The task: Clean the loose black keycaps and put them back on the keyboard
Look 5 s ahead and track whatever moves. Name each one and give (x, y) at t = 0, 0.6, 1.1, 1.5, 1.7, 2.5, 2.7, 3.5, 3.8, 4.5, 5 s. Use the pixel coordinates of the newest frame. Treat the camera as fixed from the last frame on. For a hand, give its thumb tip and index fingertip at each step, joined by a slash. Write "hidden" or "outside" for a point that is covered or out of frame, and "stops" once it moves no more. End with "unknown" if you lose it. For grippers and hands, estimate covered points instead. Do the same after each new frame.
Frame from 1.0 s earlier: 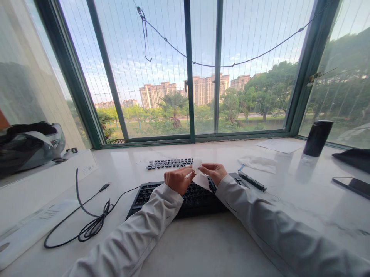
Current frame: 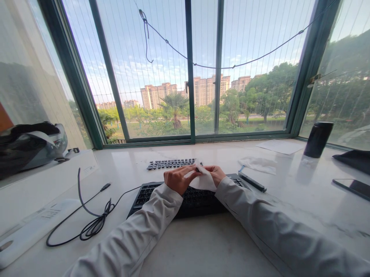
white cleaning wipe: (203, 178) (210, 154) (216, 169) stops
black keycap: (197, 169) (194, 166) (195, 167) (195, 169) (196, 168) (197, 169) (196, 165) (198, 168) (197, 171) (190, 181) (182, 194)
left hand: (198, 173)/(198, 167) (194, 170)/(196, 162) (196, 170)/(195, 164) (197, 171)/(196, 166) (196, 171)/(198, 164) (195, 168)/(198, 165) (197, 169)/(195, 163) (198, 172)/(198, 165) (199, 174)/(197, 168) (190, 182)/(190, 178) (184, 193)/(183, 194)
right hand: (199, 169)/(196, 171) (210, 156)/(214, 155) (214, 155)/(221, 148) (198, 169)/(198, 169) (198, 169)/(197, 167) (197, 168)/(195, 168) (199, 167)/(197, 166) (200, 165)/(196, 167) (198, 167)/(197, 176) (190, 180)/(191, 187) (184, 194)/(186, 194)

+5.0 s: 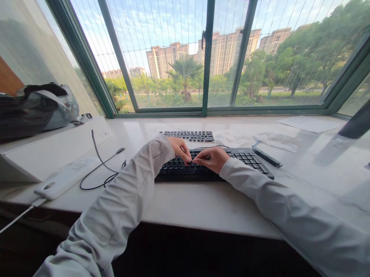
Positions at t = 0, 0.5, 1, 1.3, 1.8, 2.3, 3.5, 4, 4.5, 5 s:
black keycap: (191, 162) (189, 166) (188, 167) (186, 167) (187, 166) (187, 167) (187, 166) (186, 167) (187, 169) hidden
left hand: (193, 161)/(192, 161) (189, 165)/(188, 164) (188, 166)/(186, 165) (188, 166)/(186, 164) (188, 166)/(185, 162) (187, 166)/(185, 163) (189, 164)/(186, 163) (188, 166)/(187, 164) (187, 171)/(184, 167) (180, 141)/(177, 140)
right hand: (193, 161)/(195, 163) (192, 167)/(191, 166) (191, 167)/(188, 166) (191, 167)/(188, 166) (190, 166)/(188, 166) (189, 166)/(189, 166) (188, 165)/(189, 166) (188, 167)/(188, 166) (189, 170)/(192, 172) (204, 145)/(207, 150)

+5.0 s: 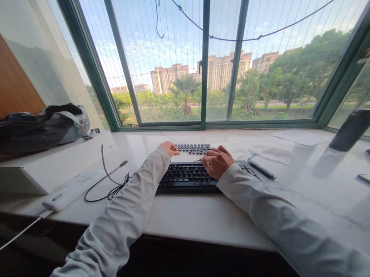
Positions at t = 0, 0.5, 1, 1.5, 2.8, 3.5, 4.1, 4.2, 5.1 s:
white cleaning wipe: (232, 152) (232, 152) (230, 152) (239, 144) (216, 160) (214, 159) (214, 158) (214, 158) (213, 162)
black keycap: hidden hidden hidden (206, 140) (214, 153) (210, 152) stops
left hand: (181, 154)/(177, 153) (189, 153)/(187, 152) (191, 152)/(189, 153) (206, 142)/(205, 142) (212, 153)/(214, 148) (212, 154)/(210, 150) (213, 151)/(209, 145) (212, 150)/(208, 144) (214, 152)/(212, 149)
right hand: (202, 158)/(205, 163) (226, 152)/(232, 154) (231, 160)/(233, 158) (233, 139)/(231, 142) (212, 151)/(211, 148) (212, 153)/(210, 146) (214, 148)/(213, 147) (213, 149)/(211, 148) (214, 148)/(214, 153)

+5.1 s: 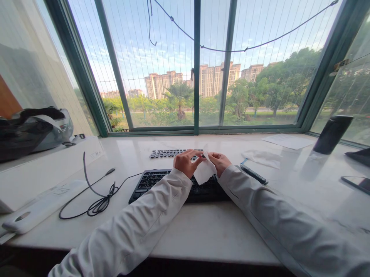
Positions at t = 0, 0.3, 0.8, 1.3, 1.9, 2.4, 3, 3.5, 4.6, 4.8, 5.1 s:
right hand: (206, 153)/(207, 159) (206, 153)/(203, 149) (204, 156)/(198, 153) (205, 154)/(203, 157) (203, 157)/(201, 158) (206, 155)/(204, 155) (205, 154)/(202, 156) (204, 155)/(201, 156) (203, 156)/(200, 156) (202, 159)/(198, 163) (202, 159)/(198, 162)

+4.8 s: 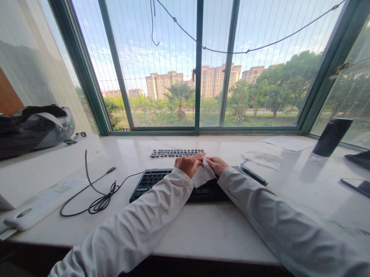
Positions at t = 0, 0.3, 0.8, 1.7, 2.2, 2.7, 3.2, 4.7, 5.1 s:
left hand: (204, 162)/(204, 153) (204, 160)/(203, 152) (206, 161)/(205, 152) (205, 159)/(205, 152) (205, 159)/(204, 153) (205, 157)/(202, 150) (201, 153)/(199, 152) (205, 160)/(204, 156) (204, 162)/(203, 157)
right hand: (203, 158)/(199, 162) (203, 159)/(199, 161) (205, 157)/(202, 158) (206, 153)/(204, 155) (204, 157)/(201, 159) (206, 153)/(203, 157) (204, 154)/(203, 153) (203, 155)/(199, 157) unknown

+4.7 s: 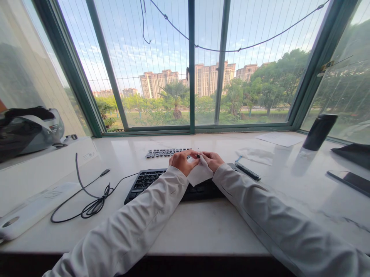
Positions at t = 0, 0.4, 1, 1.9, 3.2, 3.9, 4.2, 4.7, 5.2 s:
white cleaning wipe: (200, 172) (197, 173) (193, 174) (189, 180) (188, 181) (205, 172) (206, 171) (207, 169) (201, 168)
black keycap: (198, 156) (198, 157) (181, 181) (180, 186) (181, 183) hidden hidden hidden hidden
left hand: (200, 159)/(199, 154) (198, 160)/(197, 155) (179, 184)/(180, 180) (180, 187)/(181, 182) (180, 187)/(177, 178) (175, 160)/(174, 157) (183, 158)/(181, 155) (182, 155)/(182, 154) (196, 159)/(196, 158)

